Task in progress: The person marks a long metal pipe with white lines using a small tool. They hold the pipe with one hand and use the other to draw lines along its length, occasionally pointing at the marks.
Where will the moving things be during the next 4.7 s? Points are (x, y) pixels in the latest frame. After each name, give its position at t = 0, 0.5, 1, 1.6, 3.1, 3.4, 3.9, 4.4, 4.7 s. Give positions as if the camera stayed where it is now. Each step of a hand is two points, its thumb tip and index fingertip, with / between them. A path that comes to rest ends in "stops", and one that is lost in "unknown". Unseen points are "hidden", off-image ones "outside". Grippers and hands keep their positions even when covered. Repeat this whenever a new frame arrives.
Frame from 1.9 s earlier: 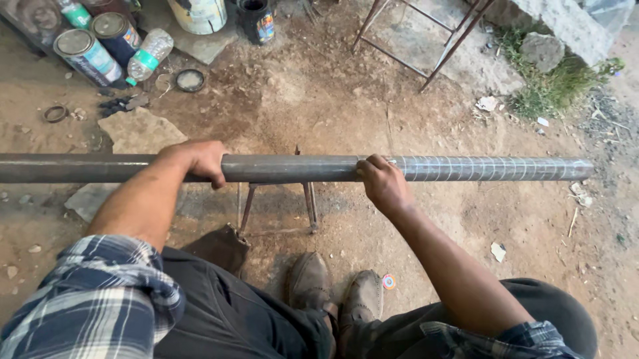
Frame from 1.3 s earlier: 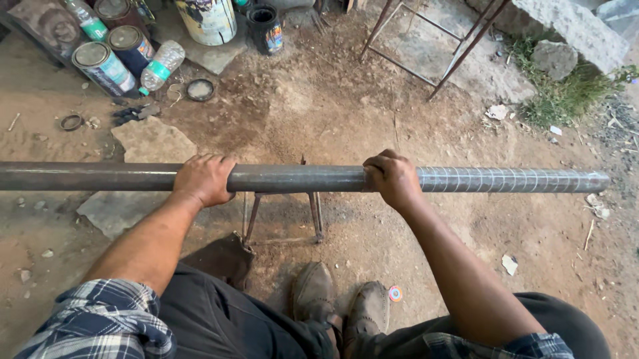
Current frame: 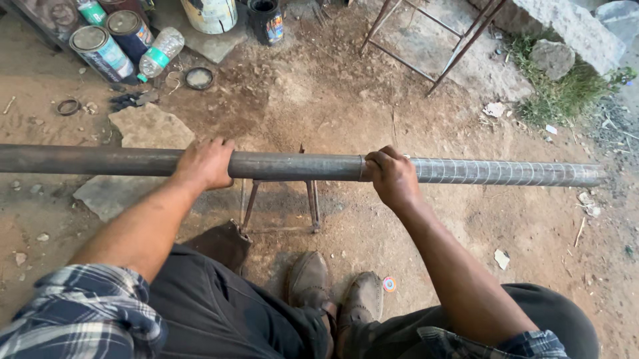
long metal pipe with white lines: (302, 167) (302, 169) (302, 166) (303, 169) (306, 151) (313, 155) (288, 141) (274, 179) (280, 193)
left hand: (225, 177)/(230, 148) (229, 178)/(234, 153) (231, 181)/(230, 152) (233, 182)/(234, 154) (247, 172)/(253, 135) (253, 182)/(263, 124) (279, 155)/(289, 105) (290, 183)/(303, 137) (300, 187)/(308, 146)
right hand: (371, 161)/(368, 157) (365, 161)/(363, 158) (362, 178)/(363, 173) (366, 174)/(366, 172) (340, 215)/(337, 217) (332, 247)/(334, 247) (296, 230)/(299, 227) (295, 215)/(297, 213) (300, 226)/(301, 224)

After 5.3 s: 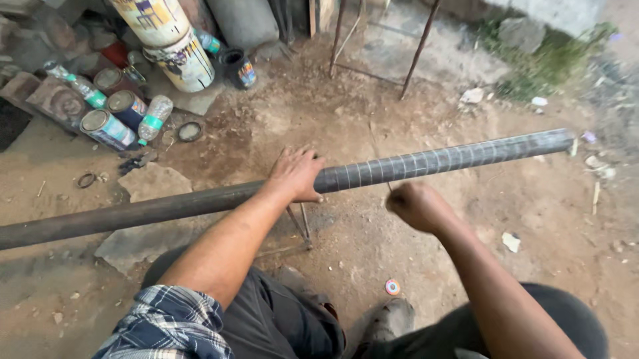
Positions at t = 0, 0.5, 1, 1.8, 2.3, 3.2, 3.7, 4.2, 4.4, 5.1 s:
long metal pipe with white lines: (280, 189) (267, 194) (272, 193) (272, 194) (270, 194) (272, 198) (253, 199) stops
left hand: (318, 204)/(320, 162) (321, 207)/(320, 171) (321, 198)/(320, 174) (318, 196)/(316, 179) (317, 193)/(317, 182) (306, 208)/(304, 200) (311, 215)/(309, 178) stops
right hand: (389, 205)/(390, 205) (364, 228)/(362, 228) (357, 225)/(354, 221) (349, 219)/(345, 220) (344, 220)/(343, 205) (344, 225)/(339, 220) (345, 226)/(342, 226) (341, 235)/(345, 236) (344, 256)/(349, 256) (339, 269)/(343, 269)

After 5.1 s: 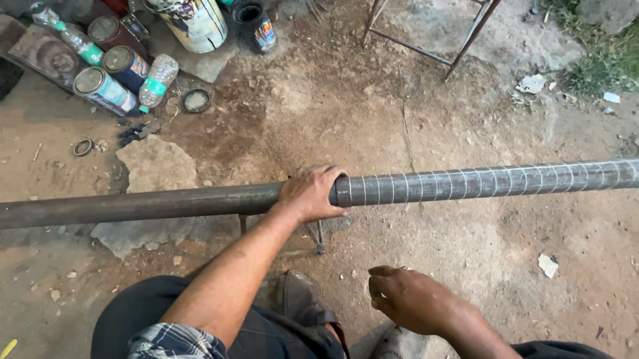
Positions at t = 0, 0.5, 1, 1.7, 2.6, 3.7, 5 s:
small white marking chalk: hidden (380, 296) (381, 299) (379, 299) (378, 298) (405, 295) hidden
left hand: (345, 218)/(344, 175) (346, 219)/(345, 173) (349, 217)/(345, 175) (345, 213)/(344, 180) (346, 211)/(345, 182) (349, 226)/(345, 194) (319, 247)/(314, 196)
right hand: (374, 302)/(379, 299) (371, 303)/(375, 299) (369, 303)/(379, 304) (366, 302)/(379, 305) (368, 300)/(380, 302) (391, 296)/(390, 290) (406, 258)/(406, 253)

